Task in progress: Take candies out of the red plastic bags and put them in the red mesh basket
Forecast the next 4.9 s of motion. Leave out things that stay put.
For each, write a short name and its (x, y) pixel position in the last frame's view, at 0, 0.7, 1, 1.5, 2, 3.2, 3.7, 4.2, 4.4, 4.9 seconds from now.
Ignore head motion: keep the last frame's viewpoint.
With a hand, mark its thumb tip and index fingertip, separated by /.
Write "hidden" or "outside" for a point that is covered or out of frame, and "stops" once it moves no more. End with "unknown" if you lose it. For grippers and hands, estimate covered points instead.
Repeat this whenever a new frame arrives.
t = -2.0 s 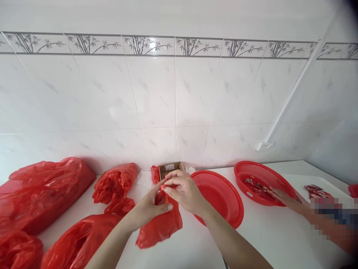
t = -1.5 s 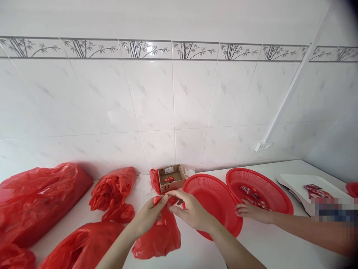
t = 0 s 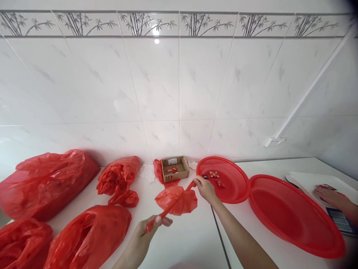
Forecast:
small red plastic bag: (176, 201) (179, 244) (178, 242) (181, 234) (180, 246) (157, 252) outside outside hidden hidden
left hand: (162, 217)/(170, 226) (165, 218)/(172, 209) (166, 216)/(173, 208) (168, 214)/(173, 206) (172, 214)/(178, 206) (156, 239)/(163, 250) unknown
right hand: (196, 179)/(195, 185) (183, 199)/(183, 208) (181, 202)/(182, 212) (188, 192)/(188, 202) (178, 198)/(181, 209) (151, 220)/(159, 223) (183, 214)/(188, 220) (184, 215)/(191, 221) (183, 216)/(189, 222) (187, 217)/(192, 224)

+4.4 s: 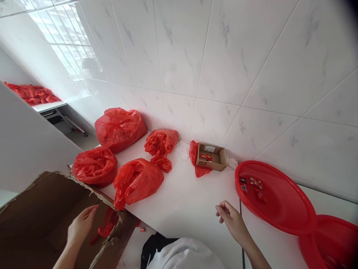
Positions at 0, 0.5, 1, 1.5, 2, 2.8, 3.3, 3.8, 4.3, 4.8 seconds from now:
small red plastic bag: hidden hidden (131, 159) (149, 158) (210, 191) (215, 184) (216, 193) (216, 189) (221, 180) (207, 191)
left hand: (96, 207)/(98, 207) (140, 182)/(142, 176) (128, 147)/(121, 149) (151, 169)/(143, 178) (206, 201)/(199, 197) (188, 183)/(184, 177) (209, 181)/(211, 186) (211, 178)/(207, 183) (186, 173)/(185, 177) unknown
right hand: (217, 206)/(220, 214) (220, 209)/(223, 218) (217, 207)/(221, 216) (213, 204)/(215, 212) (217, 186)/(214, 191) (244, 182)/(241, 186) (239, 178)/(236, 182) (213, 185)/(209, 184) (233, 190)/(232, 189) (223, 194)/(225, 190)

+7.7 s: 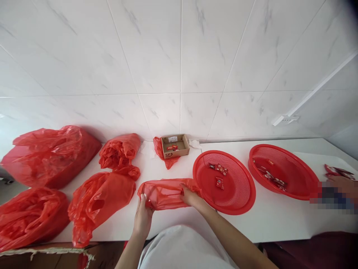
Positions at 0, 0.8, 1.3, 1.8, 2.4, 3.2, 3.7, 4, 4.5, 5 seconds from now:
small red plastic bag: (168, 194) (174, 193) (177, 190) (176, 193) (174, 199) (168, 200) (156, 207) (151, 210) (155, 206) (167, 219)
dark red candy packet: (175, 189) (183, 197) (183, 197) (183, 197) (183, 197) (183, 197) hidden hidden hidden hidden
red candy packet: (211, 166) (211, 166) (210, 168) (172, 192) (166, 195) (166, 195) hidden hidden hidden hidden
left hand: (146, 192)/(150, 185) (158, 192)/(154, 185) (159, 187)/(159, 182) (159, 189)/(154, 182) (160, 198)/(155, 192) (150, 203)/(149, 213) (123, 201)/(121, 205) (117, 207)/(116, 211) (131, 207)/(130, 209) (171, 202)/(171, 196)
right hand: (178, 197)/(177, 188) (217, 171)/(214, 166) (208, 168)/(206, 168) (178, 186)/(176, 178) (217, 177)/(218, 173) (189, 187)/(187, 178) (192, 177)/(191, 177) (185, 178)/(189, 181) (186, 176)/(188, 179) (160, 209)/(149, 199)

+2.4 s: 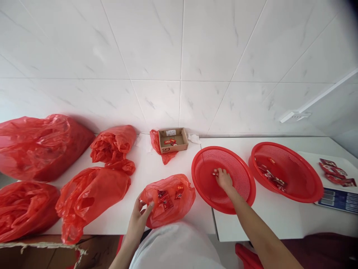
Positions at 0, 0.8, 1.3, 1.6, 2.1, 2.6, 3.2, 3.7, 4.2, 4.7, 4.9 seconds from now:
small red plastic bag: (168, 200) (162, 202) (146, 216) (138, 223) (143, 221) (156, 236) (147, 230) (150, 232) (168, 229) (167, 193) (172, 192)
left hand: (153, 201)/(148, 192) (141, 207)/(140, 216) (107, 210)/(107, 211) (98, 219)/(99, 220) (111, 224)/(112, 222) (161, 215)/(163, 205) (150, 205)/(152, 220) (152, 209)/(159, 216) (149, 210)/(155, 207) (155, 212)/(163, 199) (157, 219)/(165, 208)
right hand: (216, 176)/(216, 171) (185, 187)/(184, 178) (188, 181)/(187, 181) (180, 185)/(184, 189) (181, 183)/(183, 187) (147, 226)/(134, 216) (162, 203)/(157, 207) (164, 231)/(165, 229) (157, 208)/(150, 210) (180, 160)/(178, 167) (182, 157)/(181, 163)

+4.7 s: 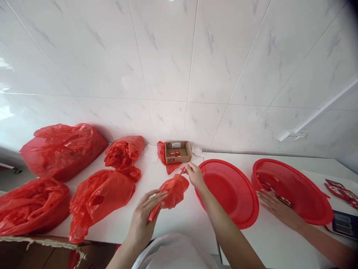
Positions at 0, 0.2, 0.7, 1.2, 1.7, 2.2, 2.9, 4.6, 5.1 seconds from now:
small red plastic bag: (172, 192) (177, 193) (165, 223) (171, 220) (180, 225) (179, 238) (176, 218) outside hidden
left hand: (162, 205)/(170, 195) (163, 212)/(170, 204) (157, 200)/(163, 199) (161, 206)/(164, 213) (171, 217)/(166, 232) (170, 229)/(175, 238) (163, 230)/(161, 241) unknown
right hand: (185, 165)/(183, 172) (187, 164)/(186, 170) (174, 194)/(171, 203) (178, 190)/(179, 200) (182, 187)/(185, 196) (170, 215)/(170, 218) (192, 176)/(190, 172) (178, 199)/(178, 203) (177, 207)/(177, 211)

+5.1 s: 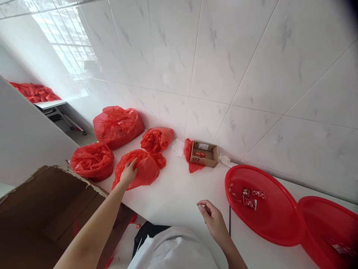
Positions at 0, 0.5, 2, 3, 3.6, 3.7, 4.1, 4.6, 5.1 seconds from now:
small red plastic bag: hidden (120, 135) (200, 180) (192, 205) (195, 193) (192, 192) (191, 192) (193, 196) (190, 207)
red mesh basket: (264, 205) (264, 205) (264, 205) (264, 205) (253, 217) stops
small red wrapped candy: hidden hidden (237, 192) (237, 192) (236, 198) (236, 198) (235, 202) (201, 196) hidden
left hand: (139, 166)/(137, 162) (109, 136)/(109, 133) (183, 187)/(180, 172) (184, 199)/(181, 195) (184, 183)/(184, 191) (180, 183)/(180, 190) (178, 188)/(174, 185) (186, 185)/(192, 189) (182, 186)/(189, 193)
right hand: (200, 206)/(197, 209) (202, 207)/(199, 211) (215, 180)/(213, 181) (216, 208)/(214, 190) (224, 204)/(226, 195) (223, 208)/(222, 197) (232, 205)/(231, 200) (200, 202)/(200, 196) (191, 204)/(189, 199)

